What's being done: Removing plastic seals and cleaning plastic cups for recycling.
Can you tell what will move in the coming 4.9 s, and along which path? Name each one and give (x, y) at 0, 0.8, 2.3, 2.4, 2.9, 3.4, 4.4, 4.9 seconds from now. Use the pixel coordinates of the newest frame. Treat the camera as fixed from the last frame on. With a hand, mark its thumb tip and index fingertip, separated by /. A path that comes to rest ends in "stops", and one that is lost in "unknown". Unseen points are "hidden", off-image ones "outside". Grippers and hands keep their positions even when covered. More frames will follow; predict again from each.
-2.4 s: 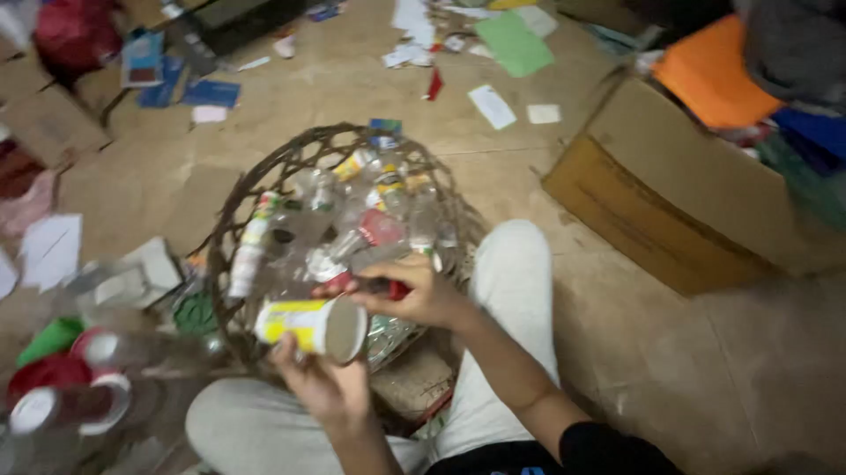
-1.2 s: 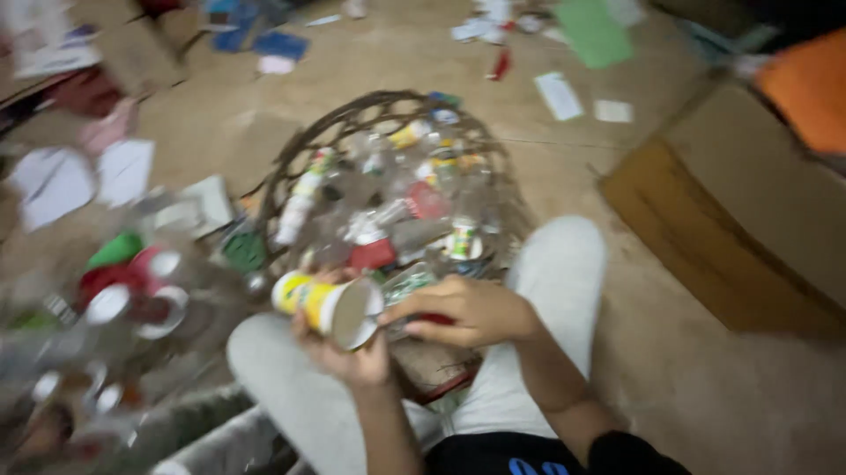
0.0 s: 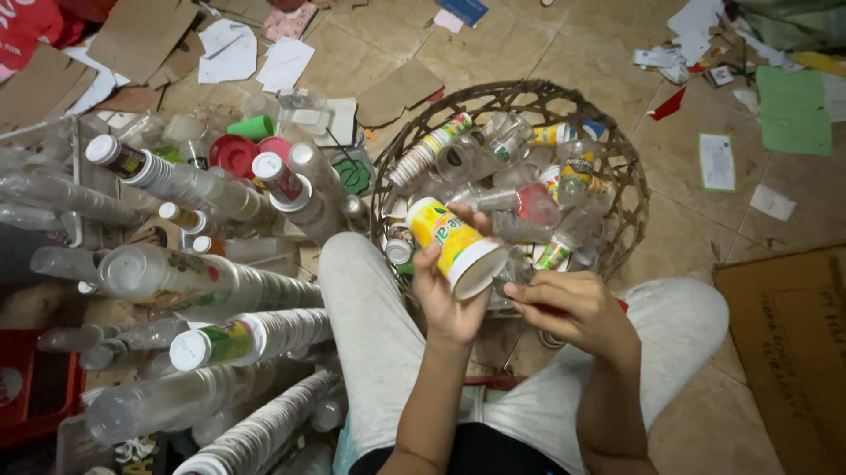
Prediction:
yellow and white plastic cup: (455, 245) (458, 258) (473, 254) (475, 254) (459, 246) (454, 253) (464, 250) (439, 259)
red utility knife: (562, 301) (562, 295) (568, 275) (568, 275) (542, 296) (548, 283) (553, 268) (528, 297)
left hand: (433, 244)/(446, 208) (444, 242)/(447, 220) (463, 231)/(467, 226) (463, 227)/(469, 224) (448, 226)/(469, 210) (442, 237)/(447, 213) (449, 228)/(458, 225) (434, 247)/(440, 226)
right hand: (518, 306)/(509, 298) (517, 301)/(510, 296) (526, 272)/(520, 271) (527, 274)/(519, 270) (505, 299)/(504, 293) (514, 290)/(506, 284) (520, 273)/(508, 262) (503, 305)/(501, 300)

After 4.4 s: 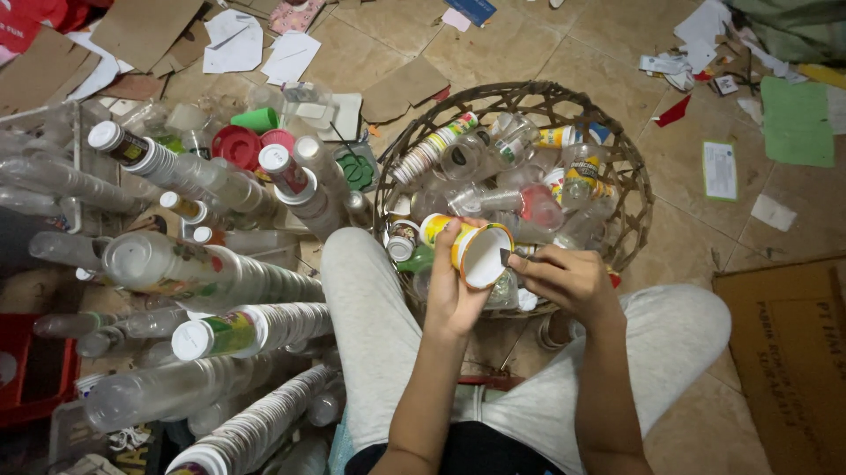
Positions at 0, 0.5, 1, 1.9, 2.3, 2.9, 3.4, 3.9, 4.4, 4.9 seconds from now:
yellow and white plastic cup: (468, 248) (445, 257) (430, 261) (452, 257) (463, 255) (448, 246) (460, 244) (454, 239) (393, 232) (410, 234)
red utility knife: (558, 269) (532, 297) (528, 298) (550, 278) (562, 273) (543, 286) (559, 274) (551, 268) (545, 276) (529, 255)
left hand: (454, 225)/(463, 223) (440, 245)/(446, 224) (402, 247)/(415, 223) (431, 234)/(447, 219) (446, 231)/(460, 223) (430, 242)/(448, 217) (448, 229)/(454, 208) (446, 224)/(452, 215) (385, 215)/(389, 209) (388, 219)/(405, 210)
right hand: (524, 273)/(512, 262) (507, 304)/(504, 299) (494, 306)/(494, 301) (513, 281)/(502, 272) (524, 277)/(514, 265) (510, 292)/(504, 286) (520, 278)/(512, 270) (523, 267)/(524, 260) (502, 277)/(499, 267) (500, 259)/(509, 249)

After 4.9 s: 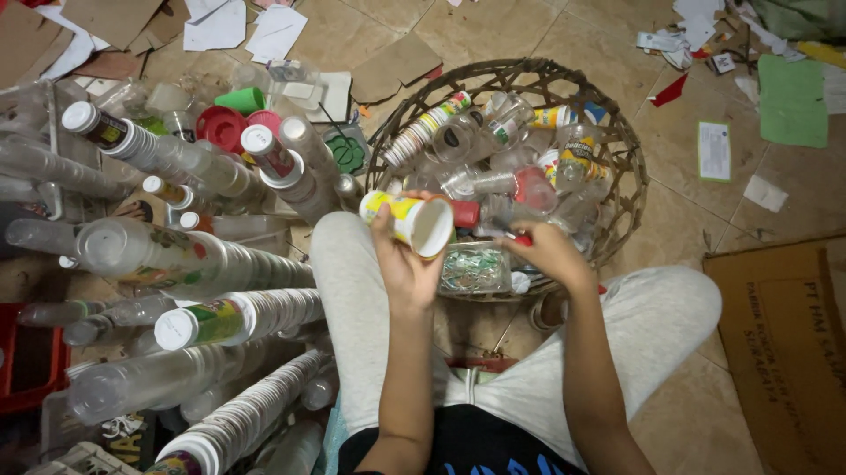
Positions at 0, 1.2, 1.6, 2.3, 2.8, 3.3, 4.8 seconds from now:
yellow and white plastic cup: (407, 222) (495, 238) (489, 231) (502, 218) (512, 234) (507, 239) (469, 249)
red utility knife: (529, 243) (583, 274) (567, 283) (577, 301) (587, 290) (578, 286) (565, 274)
left hand: (384, 206)/(401, 196) (481, 244)/(508, 202) (471, 241)/(497, 171) (472, 205)/(478, 158) (488, 210)/(488, 187) (482, 216)/(480, 208) (439, 225)/(441, 221)
right hand: (499, 247)/(508, 237) (545, 264)/(552, 268) (536, 281)/(541, 279) (550, 300)/(555, 273) (553, 292)/(553, 274) (540, 287)/(543, 273) (527, 280)/(530, 272)

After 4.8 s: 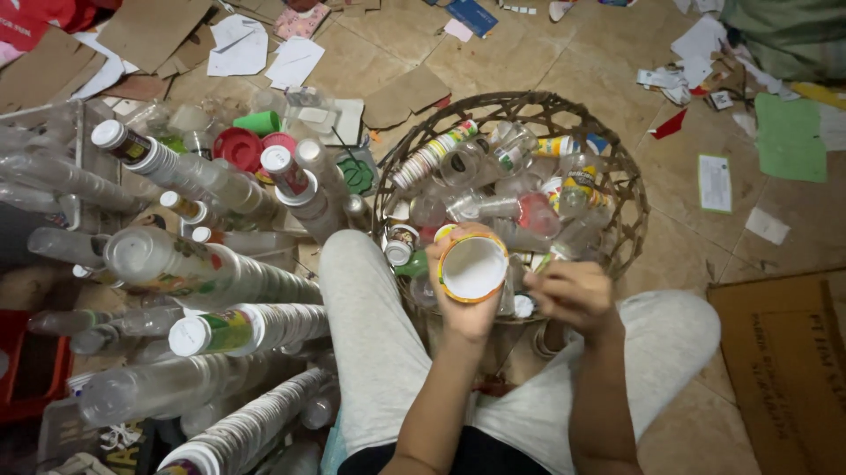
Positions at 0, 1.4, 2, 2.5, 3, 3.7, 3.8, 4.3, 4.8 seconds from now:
yellow and white plastic cup: (471, 264) (475, 263) (479, 268) (448, 267) (478, 252) (484, 258) (485, 258) (490, 262) (467, 260)
red utility knife: (563, 290) (553, 280) (555, 272) (590, 278) (561, 303) (555, 297) (556, 297) (585, 280) (545, 285)
left hand: (442, 241)/(445, 237) (452, 242)/(453, 236) (449, 248)/(455, 237) (420, 250)/(428, 236) (427, 231)/(466, 210) (452, 233)/(472, 221) (452, 238)/(470, 220) (467, 245)/(483, 229) (441, 236)/(452, 226)
right hand: (527, 296)/(530, 288) (522, 280)/(521, 277) (522, 276)/(527, 274) (564, 275)/(567, 266) (529, 309)/(527, 296) (521, 301)/(516, 290) (520, 298)/(518, 286) (552, 274)/(559, 276) (514, 293)/(509, 283)

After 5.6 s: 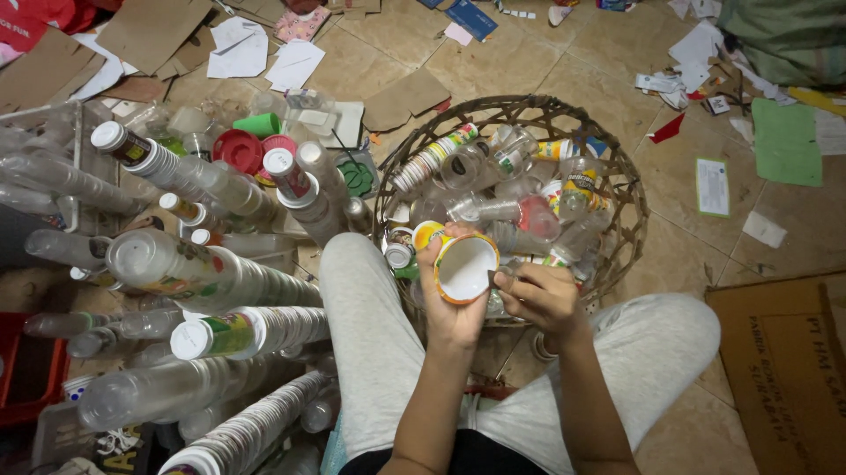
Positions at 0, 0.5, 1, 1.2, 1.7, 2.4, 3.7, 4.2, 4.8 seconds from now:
yellow and white plastic cup: (459, 261) (467, 261) (475, 265) (466, 264) (477, 269) (457, 262) (478, 262) (482, 262) (498, 263)
red utility knife: (531, 286) (548, 287) (554, 281) (541, 286) (551, 290) (540, 291) (547, 285) (553, 281) (562, 281)
left hand: (435, 239)/(441, 230) (445, 239)/(450, 232) (464, 242)/(461, 235) (448, 242)/(455, 226) (462, 245)/(467, 231) (438, 236)/(456, 220) (470, 238)/(477, 229) (477, 236)/(482, 231) (491, 236)/(496, 231)
right hand: (498, 287)/(494, 280) (516, 292)/(516, 292) (522, 274)/(523, 265) (510, 291)/(510, 285) (519, 291)/(517, 283) (507, 294)/(504, 284) (515, 285)/(507, 279) (522, 284)/(513, 277) (528, 282)/(519, 270)

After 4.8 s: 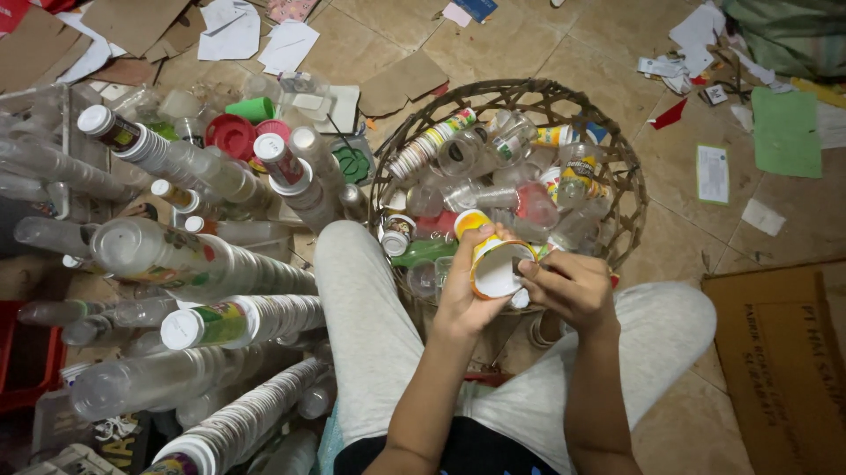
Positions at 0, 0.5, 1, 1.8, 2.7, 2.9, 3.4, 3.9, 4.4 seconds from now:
yellow and white plastic cup: (496, 256) (469, 257) (465, 258) (465, 241) (463, 254) (478, 258) (448, 245) (431, 244) (463, 237)
red utility knife: (560, 274) (555, 278) (560, 282) (557, 285) (543, 281) (561, 277) (545, 260) (503, 271) (516, 284)
left hand: (489, 229)/(495, 223) (463, 229)/(470, 222) (451, 228)/(465, 220) (425, 217)/(461, 206) (450, 231)/(454, 214) (474, 237)/(483, 231) (421, 220)/(422, 221) (397, 220)/(406, 223) (430, 233)/(464, 212)
right hand: (526, 276)/(517, 263) (521, 280)/(513, 273) (527, 285)/(519, 277) (524, 291)/(518, 282) (516, 288)/(507, 278) (530, 286)/(526, 275) (527, 260)/(527, 250) (470, 284)/(477, 274) (478, 269)/(489, 217)

